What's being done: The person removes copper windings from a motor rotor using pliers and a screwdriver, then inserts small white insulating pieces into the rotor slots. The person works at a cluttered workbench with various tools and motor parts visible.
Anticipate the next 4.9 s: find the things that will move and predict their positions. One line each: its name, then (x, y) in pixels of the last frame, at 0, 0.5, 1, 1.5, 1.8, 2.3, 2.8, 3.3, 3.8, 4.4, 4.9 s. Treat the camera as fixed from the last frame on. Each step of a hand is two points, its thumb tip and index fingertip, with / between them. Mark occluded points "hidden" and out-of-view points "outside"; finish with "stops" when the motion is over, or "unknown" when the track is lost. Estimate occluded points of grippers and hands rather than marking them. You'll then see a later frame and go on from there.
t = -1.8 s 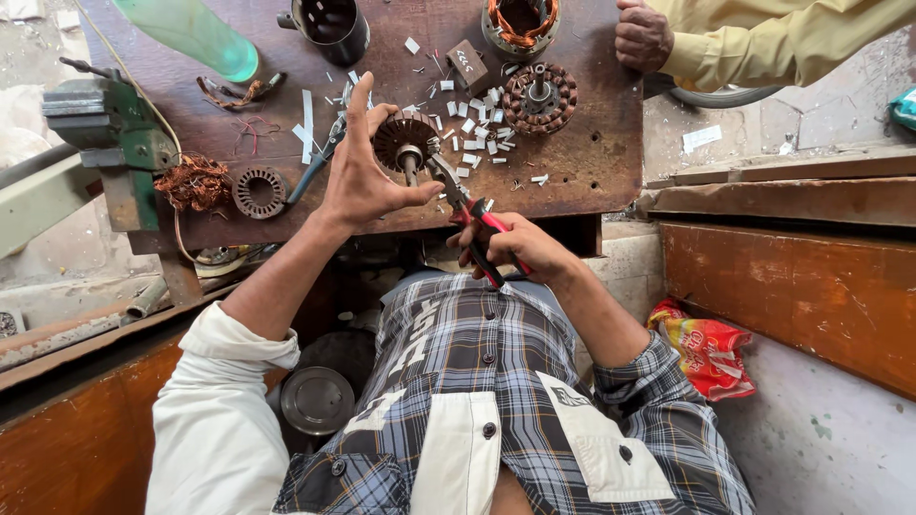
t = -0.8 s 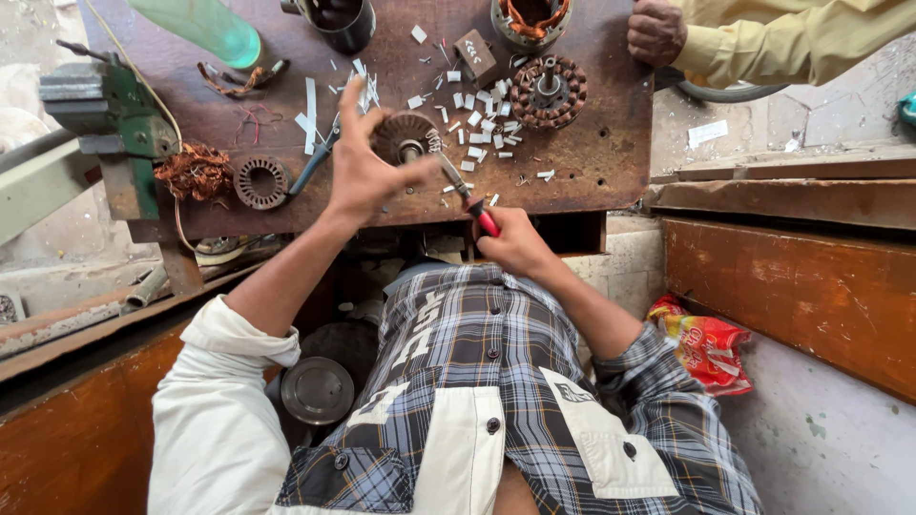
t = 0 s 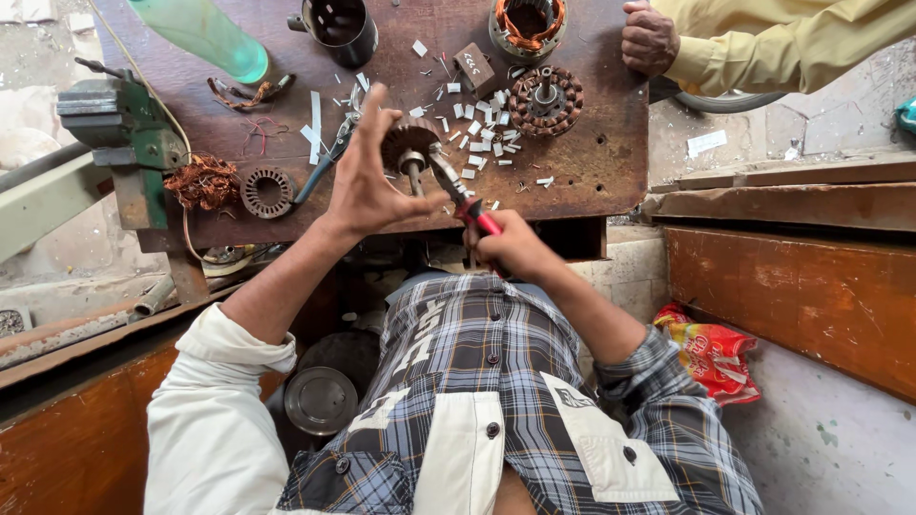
bare slotted rotor with shaft: (409, 147) (412, 154) (411, 174) (411, 161) (417, 160) (417, 172) (420, 185) (434, 191) (436, 189) (418, 184) (452, 52)
red-handled pliers: (467, 206) (463, 208) (484, 207) (464, 215) (520, 185) (472, 189) (569, 177) stops
left hand: (443, 198)/(361, 80) (447, 205)/(372, 92) (425, 161)/(353, 109) (407, 155)/(357, 109) (385, 137)/(370, 131) (384, 142)/(394, 141) (354, 153)/(421, 163) (369, 158)/(440, 172) (369, 159)/(437, 172) (363, 160)/(400, 164) (362, 182)/(346, 154)
right hand: (481, 254)/(475, 247) (488, 255)/(456, 237) (489, 242)/(479, 215) (485, 259)/(481, 248) (505, 208)/(503, 185) (474, 216)/(478, 209) (506, 180)/(514, 165) (462, 176)/(459, 165) (456, 174)/(455, 161) (468, 166)/(486, 138) (460, 50)/(454, 55)

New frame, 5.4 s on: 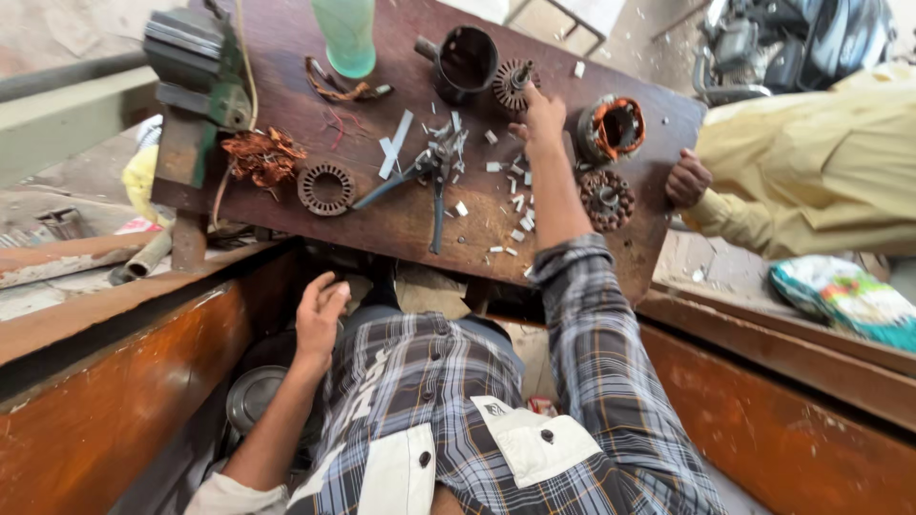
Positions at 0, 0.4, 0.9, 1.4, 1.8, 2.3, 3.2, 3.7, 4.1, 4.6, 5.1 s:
bare slotted rotor with shaft: (514, 84) (463, 81) (463, 81) (463, 81) (463, 81) (463, 81) hidden hidden hidden hidden hidden
copper-wound rotor with shaft: (604, 200) (604, 200) (630, 237) (556, 248) (495, 296) (446, 269) (506, 242) (464, 203) hidden hidden hidden
left hand: (343, 292)/(335, 276) (394, 272)/(391, 260) (449, 311)/(446, 299) (466, 309)/(459, 286) (489, 320)/(475, 289) (448, 277)/(448, 281) (489, 246)/(485, 227) (449, 217)/(436, 185) (437, 232)/(443, 210) (556, 218)/(542, 211) (635, 248)/(634, 228)
right hand: (529, 85)/(538, 93) (671, 221)/(686, 214) (637, 228)/(645, 222) (591, 241)/(577, 236) (532, 258)/(518, 255) (446, 231)/(441, 237) (540, 369)/(540, 362) (540, 398)/(539, 394) (561, 417)/(559, 419) (535, 376)/(532, 374) (526, 379)/(523, 372)

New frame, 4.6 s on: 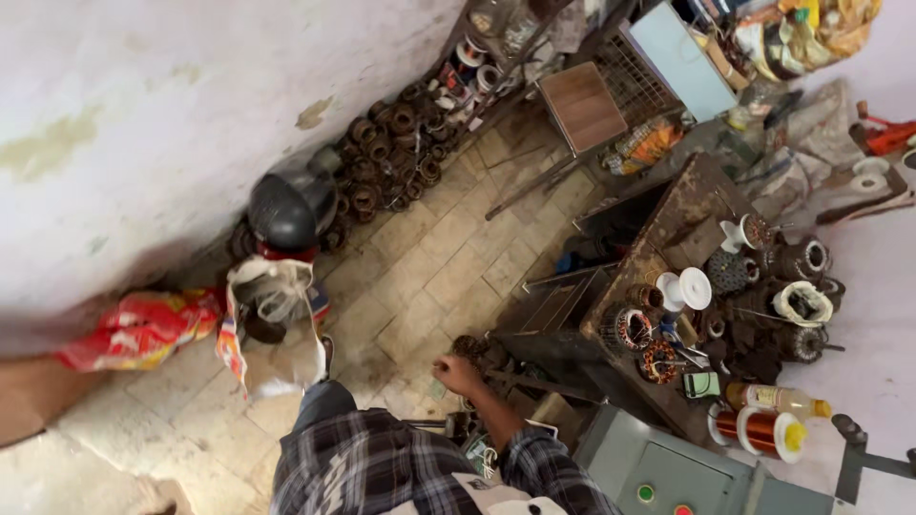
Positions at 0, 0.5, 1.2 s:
left hand: (208, 437)/(210, 448) (215, 329)/(198, 329) (246, 382)/(232, 395)
right hand: (422, 364)/(428, 357) (437, 359)/(433, 358) (453, 89)/(467, 86)

